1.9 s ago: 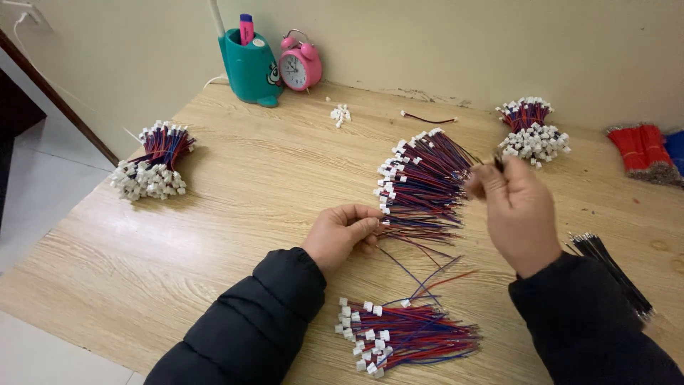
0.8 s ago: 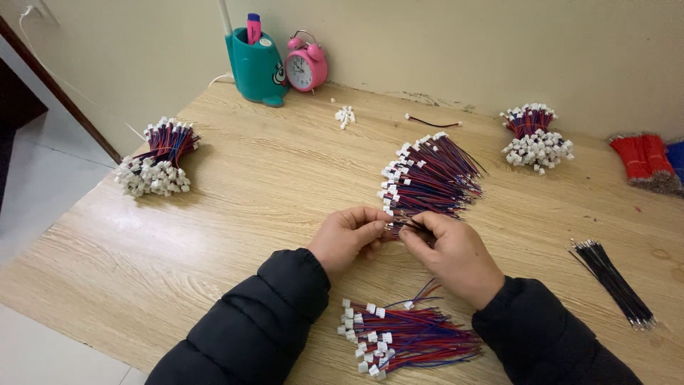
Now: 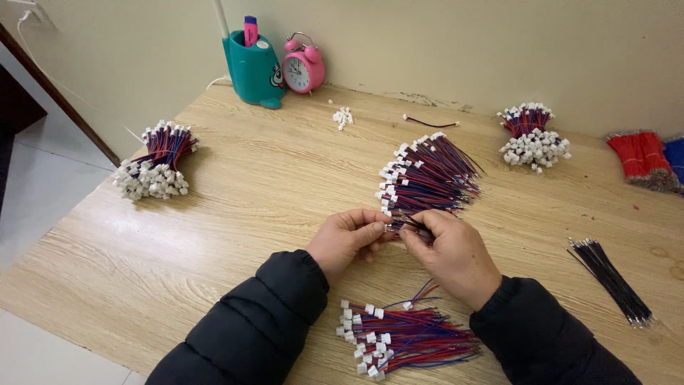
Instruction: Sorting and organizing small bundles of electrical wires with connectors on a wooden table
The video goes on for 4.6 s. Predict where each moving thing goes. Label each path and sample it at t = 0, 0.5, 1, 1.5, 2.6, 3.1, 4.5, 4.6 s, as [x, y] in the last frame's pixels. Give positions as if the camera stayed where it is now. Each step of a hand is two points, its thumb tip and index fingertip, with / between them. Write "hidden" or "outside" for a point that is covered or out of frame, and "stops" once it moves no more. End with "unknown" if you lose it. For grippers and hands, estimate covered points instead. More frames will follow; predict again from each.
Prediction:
small bunch of black wires: [418, 227] [416, 228] [416, 228] [411, 237] [418, 228] [416, 233] [437, 247] [437, 246]
white connector with red and blue wires: [399, 237] [398, 238] [399, 238] [397, 239] [399, 239] [400, 241] [404, 224] [404, 224]
white connector with red and blue wires: [424, 292] [424, 292] [424, 292] [424, 292] [424, 292] [424, 292] [423, 263] [424, 263]
left hand: [382, 224]/[388, 221] [384, 225]/[389, 222] [384, 226]/[390, 222] [384, 226]/[389, 221] [384, 229]/[387, 221] [387, 233]/[389, 225] [401, 250]/[406, 238] [404, 262]/[410, 246]
right hand: [403, 232]/[406, 228] [403, 232]/[407, 227] [405, 232]/[407, 226] [406, 242]/[405, 234] [404, 238]/[406, 236] [403, 241]/[405, 238] [426, 261]/[443, 256] [428, 259]/[438, 255]

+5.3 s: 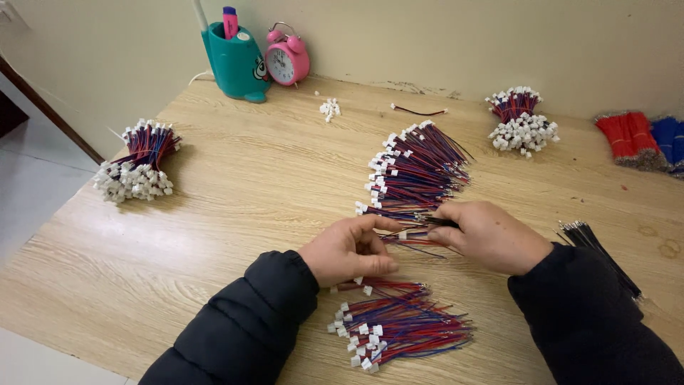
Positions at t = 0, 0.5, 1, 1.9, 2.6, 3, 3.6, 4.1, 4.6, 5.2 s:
small bunch of black wires: [442, 222] [414, 221] [407, 223] [418, 217] [406, 224] [405, 223] [403, 221] [399, 250] [407, 245] [412, 224]
white connector with red and blue wires: [425, 240] [407, 240] [402, 238] [398, 234] [392, 235] [401, 236] [394, 215] hidden hidden hidden
white connector with red and blue wires: hidden hidden hidden hidden hidden hidden hidden [391, 265] [399, 269] [404, 256]
left hand: [393, 270]/[402, 228] [388, 242]/[391, 233] [387, 230]/[388, 228] [380, 222]/[390, 220] [381, 224]/[387, 222] [380, 220]/[385, 217] [361, 206]/[366, 193] [375, 212]/[381, 207] [381, 249]/[388, 247] [379, 229]/[385, 224]
right hand: [432, 233]/[433, 231] [413, 225]/[410, 238] [406, 229]/[403, 234] [401, 225]/[399, 227] [395, 231]/[397, 230] [404, 209]/[398, 218] [397, 231]/[396, 226] [376, 263]/[385, 264] [390, 256]/[387, 260] [394, 229]/[397, 240]

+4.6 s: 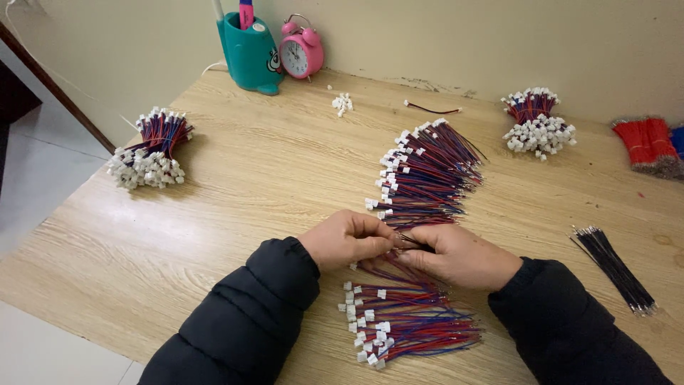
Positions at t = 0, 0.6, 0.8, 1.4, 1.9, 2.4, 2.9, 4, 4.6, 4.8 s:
small bunch of black wires: [417, 244] [423, 223] [432, 219] [430, 217] [428, 218] [426, 219] [423, 220] [405, 249] [422, 226] [419, 219]
white connector with red and blue wires: [407, 267] [413, 255] [416, 252] [413, 246] [414, 248] [414, 247] [403, 232] [409, 216] hidden hidden
white connector with red and blue wires: hidden hidden hidden hidden hidden hidden hidden [396, 272] [404, 231] [405, 233]
left hand: [390, 247]/[397, 245] [390, 226]/[395, 222] [387, 226]/[392, 219] [381, 209]/[386, 213] [384, 209]/[388, 214] [384, 209]/[389, 213] [384, 210]/[389, 212] [384, 216]/[386, 200] [391, 227]/[398, 217] [389, 221]/[393, 216]
right hand: [399, 254]/[396, 258] [405, 227]/[407, 239] [409, 225]/[410, 231] [407, 221]/[406, 222] [408, 221]/[407, 223] [409, 221]/[409, 225] [406, 222]/[409, 230] [395, 260]/[396, 248] [409, 233]/[410, 237] [408, 223]/[409, 229]

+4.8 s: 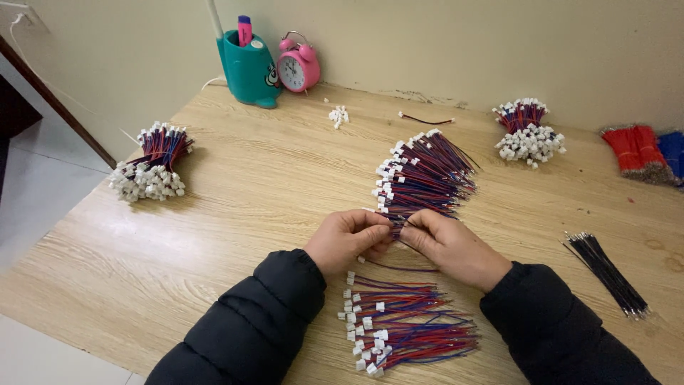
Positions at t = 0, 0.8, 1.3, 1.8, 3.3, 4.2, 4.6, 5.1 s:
white connector with red and blue wires: [402, 241] [400, 238] [399, 237] [397, 236] [405, 225] hidden hidden hidden
white connector with red and blue wires: [399, 267] [399, 267] [399, 267] [399, 267] [400, 243] stops

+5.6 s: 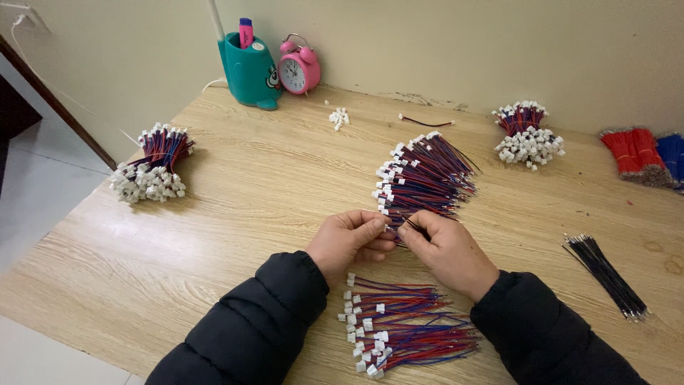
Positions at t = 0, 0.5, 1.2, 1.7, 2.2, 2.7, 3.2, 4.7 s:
small bunch of black wires: [418, 228] [417, 228] [410, 230] [412, 238] [413, 246] [418, 239] [418, 233] [418, 231]
white connector with red and blue wires: [400, 240] [400, 240] [396, 237] [403, 225] hidden hidden hidden hidden
white connector with red and blue wires: [390, 286] [390, 286] [390, 286] [390, 286] [401, 249] stops
left hand: [382, 221]/[389, 223] [383, 222]/[389, 222] [389, 225]/[393, 226] [378, 220]/[378, 208] [387, 229]/[393, 232] [386, 239]/[392, 236] [386, 232]/[394, 228] [380, 225]/[387, 223]
right hand: [407, 230]/[404, 236] [408, 231]/[405, 238] [401, 232]/[401, 237] [387, 279]/[385, 269] [403, 257]/[409, 256] [410, 247]/[414, 255] [407, 236]/[405, 239] [404, 235]/[404, 237]

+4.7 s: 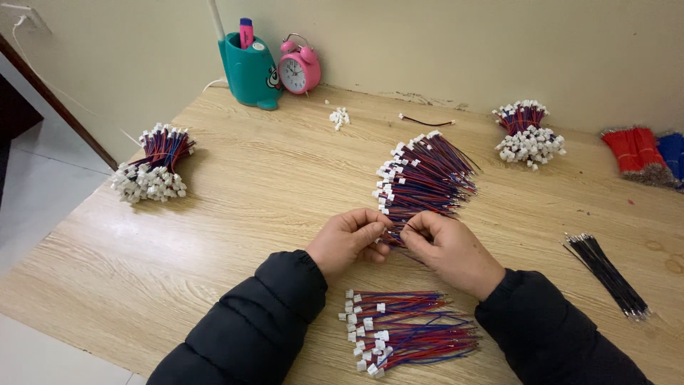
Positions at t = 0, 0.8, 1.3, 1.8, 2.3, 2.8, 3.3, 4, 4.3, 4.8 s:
white connector with red and blue wires: [404, 249] [403, 241] [400, 240] [405, 239] [402, 243] [404, 242] [398, 241] [398, 239] [397, 239] [403, 227]
right hand: [405, 235]/[405, 237] [407, 233]/[408, 236] [404, 235]/[407, 240] [411, 216]/[407, 217] [403, 229]/[397, 234] [410, 218]/[409, 222] [402, 229]/[406, 233] [403, 232]/[405, 232] [401, 236]/[402, 235] [399, 233]/[399, 225]

